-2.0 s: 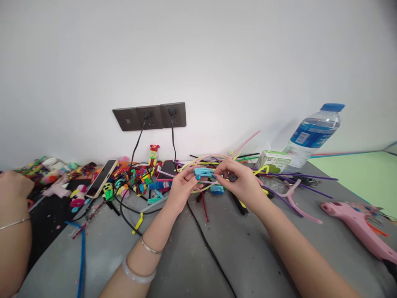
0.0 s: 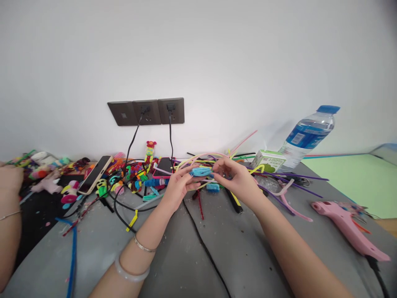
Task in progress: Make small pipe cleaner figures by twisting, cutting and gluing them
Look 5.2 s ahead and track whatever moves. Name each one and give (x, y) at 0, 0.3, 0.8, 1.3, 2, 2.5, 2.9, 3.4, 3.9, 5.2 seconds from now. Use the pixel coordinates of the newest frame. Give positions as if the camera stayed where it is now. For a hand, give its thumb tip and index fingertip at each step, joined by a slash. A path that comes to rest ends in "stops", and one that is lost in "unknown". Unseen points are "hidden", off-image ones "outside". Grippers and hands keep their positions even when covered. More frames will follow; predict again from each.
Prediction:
light blue folded pipe cleaner piece: (202, 172) (202, 172) (203, 172) (202, 173) (211, 171) (211, 175) (210, 178) (210, 178) (210, 181) (209, 184)
left hand: (197, 172)/(200, 166) (195, 171)/(200, 168) (198, 175)/(200, 169) (197, 176)/(200, 169) (185, 167)/(187, 169) (192, 169)/(188, 168) (185, 165)/(183, 174) (192, 171)/(187, 169) (195, 171)/(193, 175) (201, 179)/(200, 181)
right hand: (212, 173)/(215, 172) (209, 176)/(210, 169) (209, 178)/(207, 165) (209, 176)/(204, 163) (215, 174)/(212, 168) (215, 176)/(208, 170) (213, 177)/(209, 172) (213, 174)/(205, 172) (212, 175)/(207, 174) (210, 178)/(208, 178)

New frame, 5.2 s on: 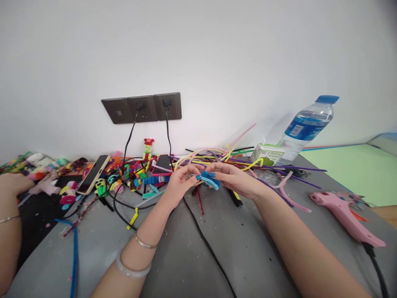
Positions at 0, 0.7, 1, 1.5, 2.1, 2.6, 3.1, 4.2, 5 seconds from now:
light blue folded pipe cleaner piece: (208, 180) (208, 181) (208, 181) (211, 183) (204, 172) (202, 171) (201, 172) (202, 172) (210, 181)
left hand: (200, 174)/(199, 177) (202, 176)/(196, 169) (202, 176)/(197, 170) (209, 187)/(210, 172) (203, 178)/(199, 169) (201, 176)/(198, 168) (202, 177)/(199, 168) (202, 177)/(200, 168) (208, 183)/(206, 176)
right hand: (209, 174)/(207, 174) (208, 175)/(205, 175) (208, 175)/(204, 175) (209, 176)/(204, 175) (215, 158)/(209, 167) (206, 173)/(206, 170) (207, 173)/(206, 173) (208, 175)/(206, 175) (243, 149)/(243, 143)

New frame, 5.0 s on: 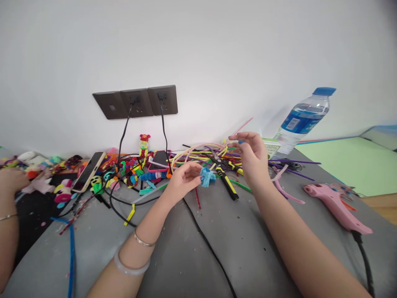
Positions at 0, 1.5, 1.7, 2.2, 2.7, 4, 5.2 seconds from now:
light blue folded pipe cleaner piece: (206, 176) (204, 178) (202, 174) (203, 168) (202, 167) (197, 164) (195, 164)
left hand: (204, 178)/(202, 171) (203, 173)/(202, 173) (200, 170)/(198, 171) (195, 164)/(196, 165) (196, 167)/(196, 163) (194, 169)/(191, 163) (191, 170)/(190, 168)
right hand: (240, 143)/(239, 137) (213, 156)/(207, 159) (209, 162)/(200, 164) (209, 165)/(204, 164) (208, 164)/(206, 163) (199, 165)/(199, 159) (204, 169)/(199, 166)

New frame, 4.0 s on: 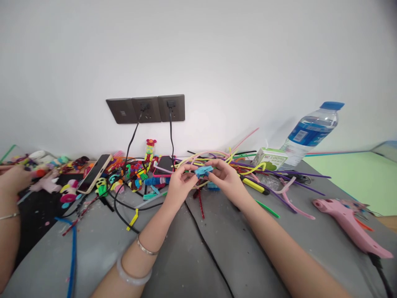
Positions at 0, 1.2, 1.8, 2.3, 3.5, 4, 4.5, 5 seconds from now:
right hand: (205, 173)/(205, 166) (210, 176)/(205, 174) (212, 176)/(207, 176) (211, 176)/(206, 176) (208, 172)/(209, 162) (210, 168)/(207, 164) stops

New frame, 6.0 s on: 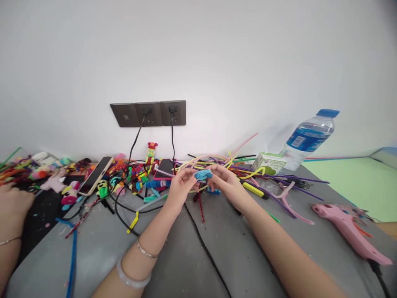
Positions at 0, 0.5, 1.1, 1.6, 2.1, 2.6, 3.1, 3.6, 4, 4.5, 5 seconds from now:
left hand: (199, 175)/(198, 173) (203, 178)/(203, 174) (197, 179)/(196, 172) (198, 177)/(195, 172) (199, 181)/(198, 174) stops
right hand: (207, 173)/(205, 173) (209, 170)/(209, 174) (207, 172)/(204, 169) (223, 161)/(223, 173) (207, 177)/(205, 174) (208, 179)/(204, 180) stops

